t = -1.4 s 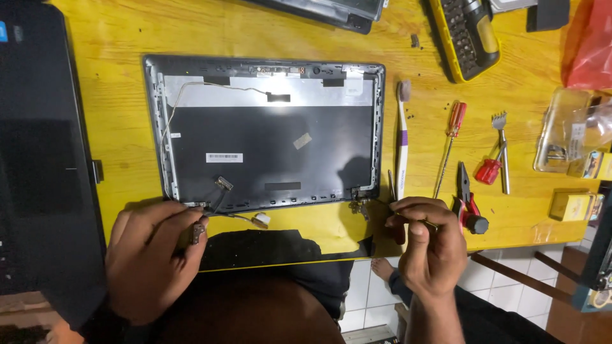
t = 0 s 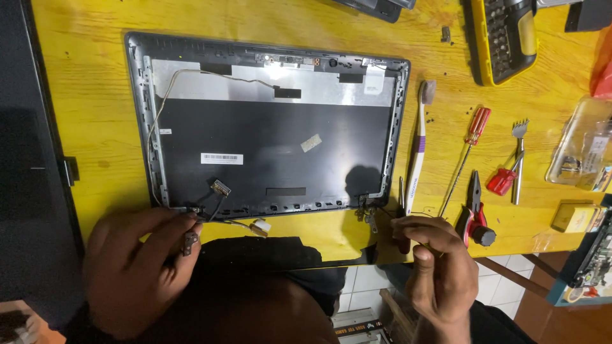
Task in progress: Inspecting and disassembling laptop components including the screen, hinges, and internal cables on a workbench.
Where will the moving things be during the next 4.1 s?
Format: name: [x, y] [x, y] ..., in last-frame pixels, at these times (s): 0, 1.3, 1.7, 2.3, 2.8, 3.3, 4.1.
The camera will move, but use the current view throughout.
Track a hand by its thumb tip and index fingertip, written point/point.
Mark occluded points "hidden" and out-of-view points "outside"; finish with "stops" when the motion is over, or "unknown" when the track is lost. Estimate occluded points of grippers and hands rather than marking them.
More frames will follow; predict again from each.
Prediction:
small yellow-handled precision screwdriver: [424, 245] [386, 211] [385, 210] [399, 217] [394, 218] [393, 218] [419, 226]
right hand: [423, 250]/[413, 236] [398, 220]/[381, 230] [405, 235]/[384, 226] [400, 240]/[407, 234] [412, 247]/[403, 235] [408, 243]/[398, 232] [418, 231]/[423, 219]

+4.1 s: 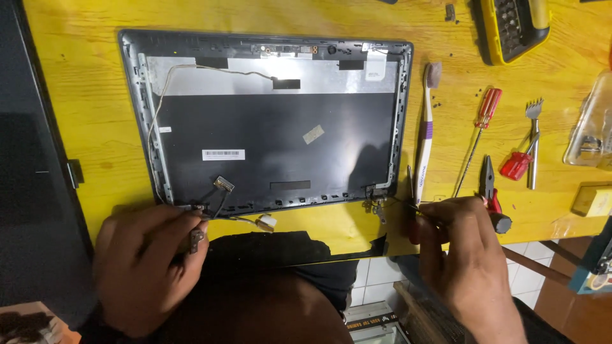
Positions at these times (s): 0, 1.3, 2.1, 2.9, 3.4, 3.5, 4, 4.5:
small yellow-handled precision screwdriver: [426, 216] [414, 215] [463, 231] [431, 209] [441, 202] [441, 202] hidden hidden
left hand: [199, 221]/[197, 217] [197, 224]/[196, 218] [197, 219]/[195, 219] [198, 242]/[190, 231] [194, 247]/[189, 239] [193, 245]/[190, 237] [190, 251]/[196, 233] [200, 222]/[195, 226]
right hand: [425, 221]/[430, 209] [431, 240]/[429, 220] [461, 228]/[469, 233] [443, 219]/[452, 225] [382, 237]/[381, 216] [381, 235]/[381, 213] [398, 221]/[382, 213] [391, 213]/[388, 205]

